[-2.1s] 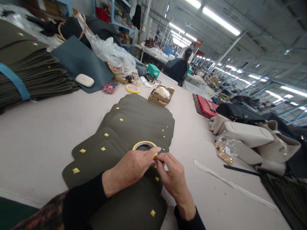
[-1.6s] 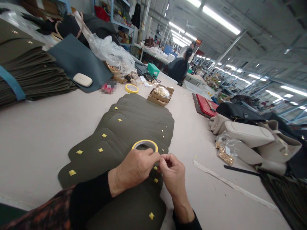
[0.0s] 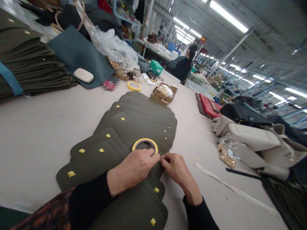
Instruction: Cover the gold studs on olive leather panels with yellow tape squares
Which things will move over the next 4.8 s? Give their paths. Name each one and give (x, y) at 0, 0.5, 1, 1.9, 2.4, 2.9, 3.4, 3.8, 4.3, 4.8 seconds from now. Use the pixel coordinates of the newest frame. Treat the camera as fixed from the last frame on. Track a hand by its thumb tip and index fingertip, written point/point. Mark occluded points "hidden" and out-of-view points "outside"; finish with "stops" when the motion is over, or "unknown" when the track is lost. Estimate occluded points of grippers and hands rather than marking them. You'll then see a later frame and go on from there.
yellow tape roll: (145, 148) (146, 152) (145, 150) (143, 150) (145, 143) (147, 139) (146, 146) (148, 144) (146, 146) (145, 146)
left hand: (152, 161)/(154, 164) (155, 164)/(163, 152) (153, 160)/(154, 165) (149, 166)/(150, 167) (152, 157)/(153, 159) (151, 152)/(156, 153) (152, 158)/(160, 151) (157, 157)/(157, 161) (153, 161)/(153, 163) (152, 159)/(152, 162)
right hand: (163, 159)/(159, 163) (163, 166)/(156, 165) (161, 162)/(158, 164) (165, 155)/(165, 150) (164, 155)/(161, 159) (162, 164)/(160, 170) (161, 159)/(156, 161) (163, 156)/(161, 158) (165, 148)/(163, 151) (168, 150)/(165, 151)

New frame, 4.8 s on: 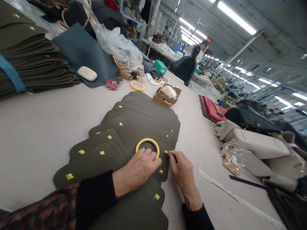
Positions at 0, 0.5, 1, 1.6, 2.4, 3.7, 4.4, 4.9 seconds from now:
left hand: (154, 164)/(154, 167) (154, 160)/(156, 163) (160, 166)/(167, 155) (161, 165)/(161, 170) (153, 158)/(155, 160) (157, 158)/(166, 155) (156, 160)/(157, 164) (154, 162)/(153, 164)
right hand: (171, 155)/(168, 155) (165, 157)/(163, 162) (166, 167)/(160, 167) (169, 161)/(167, 162) (163, 162)/(162, 165) (165, 162)/(161, 165) (166, 165)/(161, 164) (166, 152)/(164, 154)

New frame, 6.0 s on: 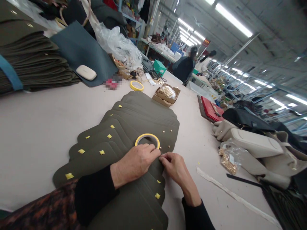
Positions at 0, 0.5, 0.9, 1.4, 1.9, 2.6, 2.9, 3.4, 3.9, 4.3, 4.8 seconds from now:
left hand: (153, 157)/(155, 160) (157, 158)/(164, 148) (154, 155)/(155, 158) (151, 157)/(151, 160) (150, 158)/(151, 160) (149, 151)/(151, 152) (152, 151)/(153, 153) (154, 155)/(163, 144) (155, 154)/(155, 157) (151, 158)/(152, 160) (150, 158)/(152, 160)
right hand: (162, 158)/(160, 162) (163, 159)/(158, 158) (162, 157)/(159, 158) (164, 149)/(163, 151) (162, 148)/(161, 146) (161, 150)/(159, 152) (159, 162)/(157, 167) (162, 156)/(157, 155) (164, 149)/(162, 152) (164, 147)/(162, 149) (167, 148)/(165, 147)

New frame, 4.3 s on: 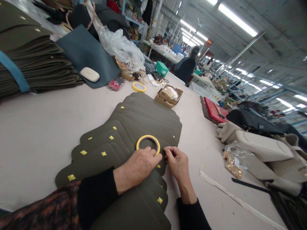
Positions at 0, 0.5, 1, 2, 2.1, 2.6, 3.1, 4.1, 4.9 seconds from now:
yellow tape roll: (148, 146) (147, 147) (148, 145) (150, 149) (152, 149) (148, 147) (147, 146) (153, 144) (156, 148)
left hand: (153, 160)/(155, 163) (152, 160)/(154, 163) (154, 157)/(156, 160) (159, 159)/(158, 163) (160, 159)/(159, 164) (155, 160)/(156, 163) (153, 159)/(154, 161) (159, 158)/(161, 160) (163, 162)/(168, 159)
right hand: (166, 149)/(164, 151) (169, 150)/(168, 149) (164, 153)/(161, 156) (168, 164)/(164, 163) (167, 161)/(165, 164) (172, 162)/(170, 166) (170, 162)/(168, 159) (170, 163)/(166, 164) (171, 164)/(166, 166)

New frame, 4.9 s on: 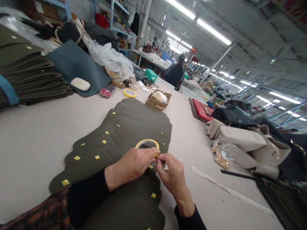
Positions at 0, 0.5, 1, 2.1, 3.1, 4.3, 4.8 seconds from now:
yellow tape roll: (147, 148) (147, 142) (149, 141) (143, 144) (145, 141) (143, 139) (145, 140)
left hand: (153, 160)/(158, 156) (156, 150)/(155, 153) (156, 152)/(155, 156) (149, 153)/(151, 155) (153, 151)/(159, 139) (151, 146)/(156, 140) (152, 148)/(153, 150)
right hand: (161, 160)/(156, 162) (162, 150)/(161, 153) (168, 143)/(168, 146) (164, 145)/(162, 146) (158, 152)/(154, 150) (163, 151)/(162, 146) (159, 152)/(155, 152)

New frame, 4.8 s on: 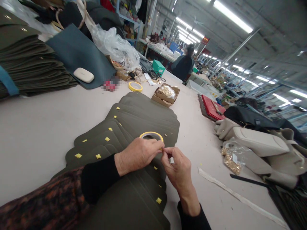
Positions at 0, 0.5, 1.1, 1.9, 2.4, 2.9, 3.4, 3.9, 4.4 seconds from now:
right hand: (167, 154)/(162, 154) (172, 148)/(171, 149) (168, 161)/(161, 162) (170, 157)/(166, 152) (166, 160)/(164, 153) (164, 153)/(163, 157) (166, 152)/(166, 147) (164, 153)/(162, 157) (166, 156)/(162, 159)

